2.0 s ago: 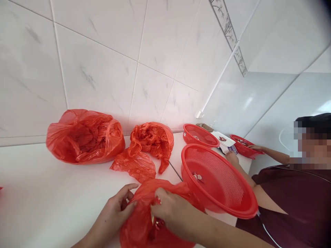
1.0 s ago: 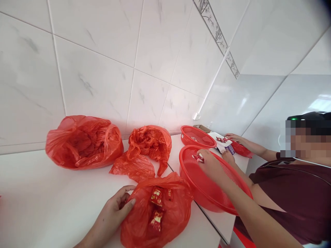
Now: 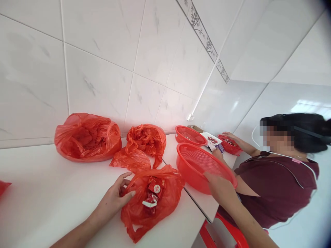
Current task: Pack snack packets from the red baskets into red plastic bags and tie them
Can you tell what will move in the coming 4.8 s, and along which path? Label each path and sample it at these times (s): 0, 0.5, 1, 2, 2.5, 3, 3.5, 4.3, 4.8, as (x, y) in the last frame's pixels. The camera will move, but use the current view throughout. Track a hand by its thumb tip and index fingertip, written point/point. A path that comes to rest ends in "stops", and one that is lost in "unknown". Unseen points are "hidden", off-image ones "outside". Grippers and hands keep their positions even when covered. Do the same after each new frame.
red plastic bag: (152, 200) (153, 203) (154, 183) (120, 183) (133, 188) (131, 189) (134, 188) (132, 210) hidden
red plastic bag: (130, 160) (130, 160) hidden hidden hidden hidden hidden (137, 164) (136, 165)
left hand: (134, 188)/(132, 174) (131, 226)/(128, 191) (113, 145)/(103, 127) (99, 146)/(100, 140) (132, 168)/(135, 155) (121, 162)/(122, 169) (123, 166)/(124, 173) (111, 223)/(134, 198) outside
right hand: (212, 181)/(207, 183) (184, 178)/(182, 167) unknown

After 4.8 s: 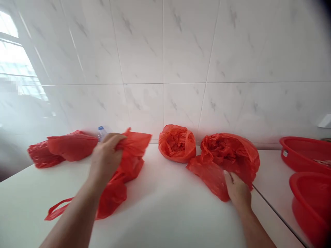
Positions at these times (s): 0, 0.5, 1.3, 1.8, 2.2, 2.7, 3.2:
red plastic bag: (130, 150) (111, 165) (107, 173) stops
red plastic bag: (211, 176) (207, 174) (193, 183) (192, 190) (198, 181) (211, 198) (211, 213)
left hand: (117, 149)/(127, 140) (115, 160)/(110, 151) (166, 179)/(170, 172) (185, 183)/(184, 181) (179, 186)/(179, 177) (169, 194)/(182, 187) (188, 198)/(204, 186)
right hand: (225, 171)/(225, 176) (215, 176)/(212, 172) (196, 200)/(197, 203) (208, 203)/(207, 204) (237, 189)/(233, 185) unknown

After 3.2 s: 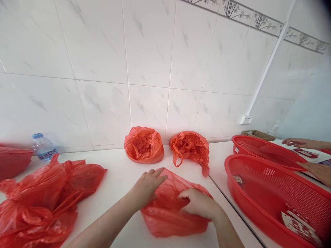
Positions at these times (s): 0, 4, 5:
red plastic bag: (173, 205) (179, 191) (177, 197)
small dark red snack packet: (239, 180) (240, 164) (183, 214)
left hand: (153, 198)/(168, 183) (162, 202)/(165, 201) (155, 189)/(152, 174)

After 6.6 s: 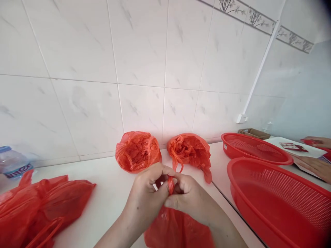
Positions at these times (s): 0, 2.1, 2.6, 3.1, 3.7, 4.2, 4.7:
red plastic bag: (176, 226) (192, 209) (67, 246) (50, 241) (69, 218) stops
left hand: (167, 179)/(174, 176) (183, 237)/(189, 209) (51, 228)/(68, 224) (44, 230)/(70, 197) (190, 204)/(187, 186) (188, 203)/(185, 188) (157, 176)/(158, 164)
right hand: (162, 197)/(163, 189) (193, 174)/(190, 173) (189, 178)/(189, 175) (188, 176)/(186, 175) (195, 175)/(191, 174) (192, 181)/(189, 176) (192, 184)/(189, 177)

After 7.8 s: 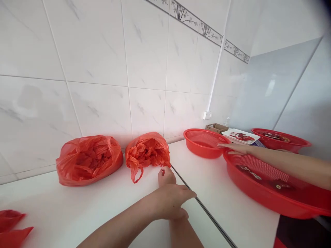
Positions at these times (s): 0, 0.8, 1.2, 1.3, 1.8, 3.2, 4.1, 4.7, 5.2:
red plastic bag: hidden hidden hidden hidden (152, 161) (141, 222) (141, 194) (146, 200) (132, 222)
large red plastic basket: (274, 183) (241, 186) (232, 189) stops
left hand: (188, 219)/(200, 198) (211, 200)/(207, 192) (160, 166)/(166, 160) (145, 157)/(150, 154) (155, 157)/(155, 153) (121, 202)/(113, 201) (109, 186)/(114, 184) (126, 213)/(128, 200) (101, 186)/(103, 180)

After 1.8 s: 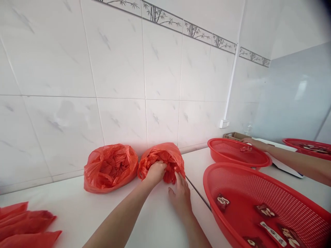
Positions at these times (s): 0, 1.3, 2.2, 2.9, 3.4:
red plastic bag: (168, 172) (161, 243) (158, 209) (165, 217) (152, 241)
left hand: (171, 168)/(171, 163) (140, 216)/(133, 214) (128, 196)/(132, 194) (144, 229)/(147, 214) (124, 196)/(125, 190)
right hand: (174, 187)/(176, 172) (170, 196)/(165, 200) (186, 201)/(190, 206) (163, 222)/(161, 230) outside/(170, 217)

